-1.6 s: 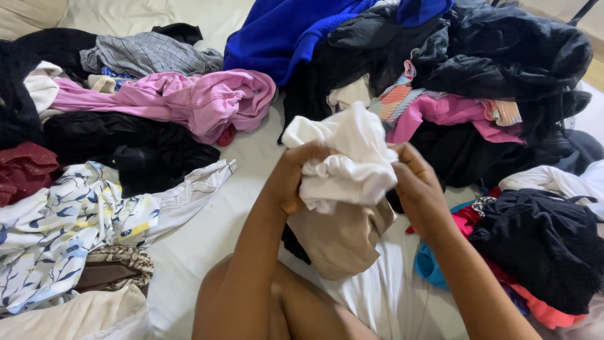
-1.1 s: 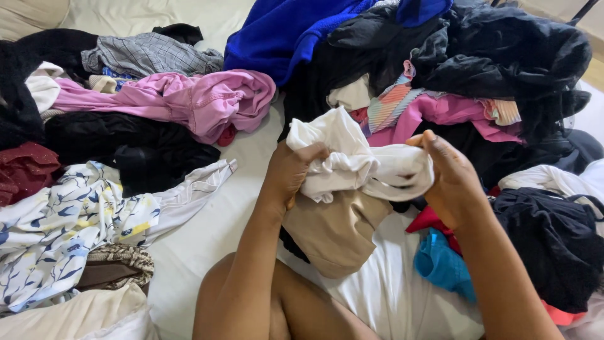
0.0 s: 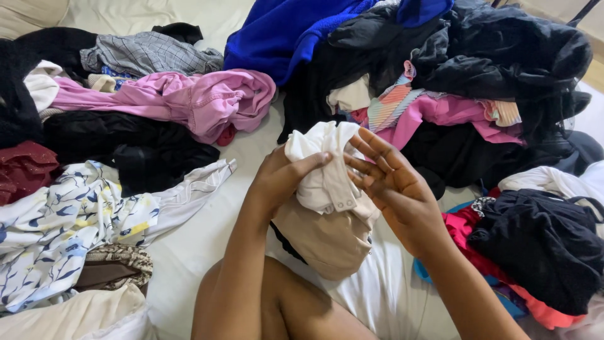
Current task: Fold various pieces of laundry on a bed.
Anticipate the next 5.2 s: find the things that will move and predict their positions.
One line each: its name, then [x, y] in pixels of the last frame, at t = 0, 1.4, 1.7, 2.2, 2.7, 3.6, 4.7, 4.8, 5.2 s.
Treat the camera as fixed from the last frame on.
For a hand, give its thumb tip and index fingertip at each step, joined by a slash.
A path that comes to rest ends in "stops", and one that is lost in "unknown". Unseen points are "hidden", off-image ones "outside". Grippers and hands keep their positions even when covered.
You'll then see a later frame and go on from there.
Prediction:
white bodysuit: [323, 165] [322, 172] [321, 173] [374, 150] [388, 151] [407, 157] [419, 160] [422, 161] [434, 169]
bundle of beige and black garments: [326, 238] [326, 238] [300, 229] [335, 200] [345, 202] [351, 201] [378, 201] [381, 202] [400, 207]
left hand: [325, 156]/[327, 149] [312, 183]/[285, 169] [266, 146]/[278, 173] [294, 161]/[305, 161] [313, 160]/[328, 167] [296, 159]/[328, 162] [303, 164]/[325, 154] [307, 166]/[325, 154] [325, 168]/[332, 152]
right hand: [365, 184]/[362, 133] [288, 250]/[331, 175] [294, 248]/[340, 172] [338, 205]/[385, 153] [348, 191]/[396, 152] [367, 208]/[406, 170] [375, 216]/[418, 181] [377, 219]/[418, 178] [390, 226]/[423, 186]

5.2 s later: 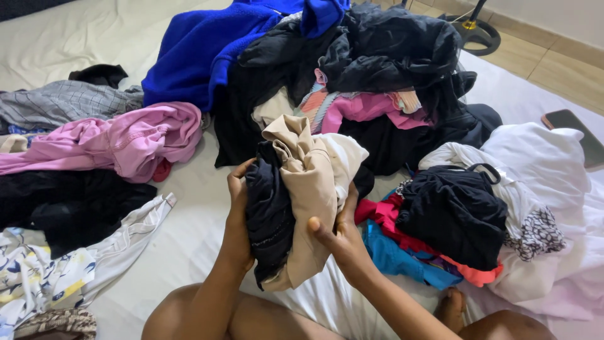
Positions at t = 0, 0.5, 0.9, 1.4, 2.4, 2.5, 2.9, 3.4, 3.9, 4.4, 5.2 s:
white bodysuit: [346, 161] [397, 152] [501, 134] [594, 140] hidden hidden hidden hidden hidden hidden hidden
bundle of beige and black garments: [291, 203] [333, 195] [423, 175] [513, 171] [532, 189] [523, 190] [513, 197] [509, 196] [507, 197] [534, 190] [554, 184]
left hand: [244, 180]/[255, 162] [290, 169]/[284, 144] [390, 144]/[368, 110] [520, 131]/[473, 88] [548, 186]/[525, 126] [528, 187]/[510, 127] [499, 253]/[514, 137] [494, 249]/[517, 139] [487, 246]/[510, 138] [518, 257]/[541, 132] [528, 263]/[538, 130]
right hand: [315, 221]/[348, 177] [420, 195]/[379, 157] [540, 187]/[460, 143] outside/[521, 142] [578, 161]/[559, 134] [558, 158]/[544, 133] [538, 177]/[532, 141] [536, 182]/[532, 146] [532, 184]/[527, 148] [552, 188]/[562, 151] outside

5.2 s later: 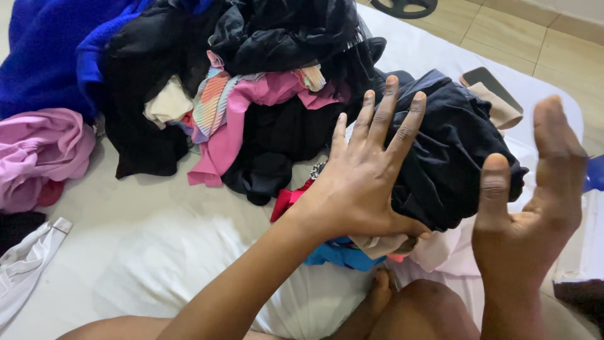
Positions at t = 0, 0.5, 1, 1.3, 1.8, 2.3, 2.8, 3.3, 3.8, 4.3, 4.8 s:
bundle of beige and black garments: [442, 151] [436, 156] [423, 153] [416, 140] [295, 143] [170, 173] [92, 202] [92, 216] [97, 226] [108, 229] [101, 230]
bundle of white patterned and black garments: [321, 166] hidden hidden hidden hidden [188, 306] [178, 288] [181, 273] [183, 251] [184, 230] [185, 224]
left hand: [428, 236]/[420, 93] [415, 183]/[374, 87] [399, 172]/[404, 111] [396, 167]/[398, 113] [283, 169]/[288, 127] [148, 192]/[165, 144] [77, 212]/[89, 171] [76, 224]/[71, 177] [119, 241]/[53, 160] [122, 244]/[69, 166] [121, 243]/[39, 163]
right hand: [493, 156]/[540, 108] [470, 184]/[478, 153] [449, 176]/[466, 149] [458, 165]/[456, 138] [342, 149]/[338, 127] [212, 167]/[222, 138] [134, 187]/[144, 168] [126, 199]/[137, 184] [101, 224]/[132, 184] [170, 248]/[172, 196] [196, 225]/[173, 193]

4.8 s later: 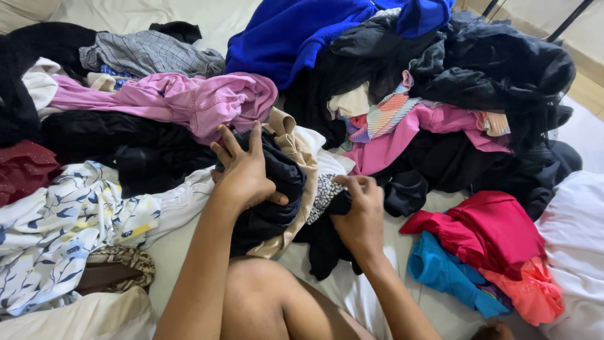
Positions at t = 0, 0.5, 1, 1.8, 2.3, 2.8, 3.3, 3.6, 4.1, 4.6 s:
bundle of beige and black garments: [274, 187] [287, 191] [295, 190] stops
bundle of white patterned and black garments: [328, 208] [366, 193] [354, 217] [345, 214] stops
left hand: [286, 204]/[253, 119] [298, 205]/[276, 128] [309, 201]/[294, 126] [309, 204]/[294, 126] stops
right hand: [340, 213]/[337, 179] [394, 193]/[393, 162] [365, 217]/[377, 210] [339, 235]/[357, 185] stops

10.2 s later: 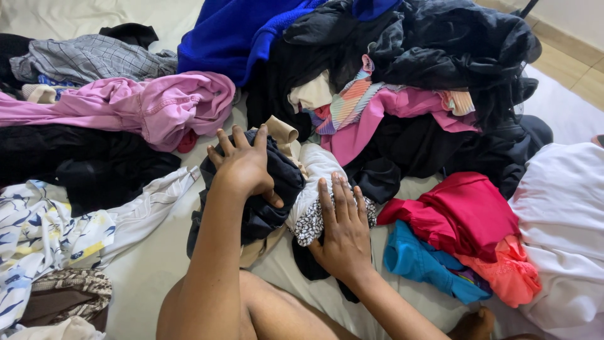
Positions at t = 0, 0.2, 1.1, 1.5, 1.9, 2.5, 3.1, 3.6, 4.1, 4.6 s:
bundle of beige and black garments: [264, 191] [264, 191] [259, 197] [259, 197] [257, 197] [255, 200] [253, 201] [250, 202] [249, 202] [231, 190]
bundle of white patterned and black garments: [317, 213] [317, 213] [318, 217] [318, 217] [317, 217] [322, 218] [315, 225] [308, 231] [315, 230] [320, 230]
left hand: [278, 205]/[260, 124] [278, 204]/[259, 124] [284, 204]/[274, 130] [287, 203]/[278, 134] [292, 203]/[282, 135] [306, 193]/[295, 135] [304, 192]/[294, 152] [301, 193]/[290, 153] [308, 176]/[297, 139] [324, 163]/[323, 141]
right hand: [312, 235]/[325, 178] [311, 234]/[324, 178] [322, 233]/[324, 185] [323, 234]/[323, 187] [324, 234]/[322, 187] [330, 231]/[346, 179] [319, 238]/[326, 199] [308, 251]/[316, 214] [320, 248]/[326, 210] [343, 191]/[339, 184]

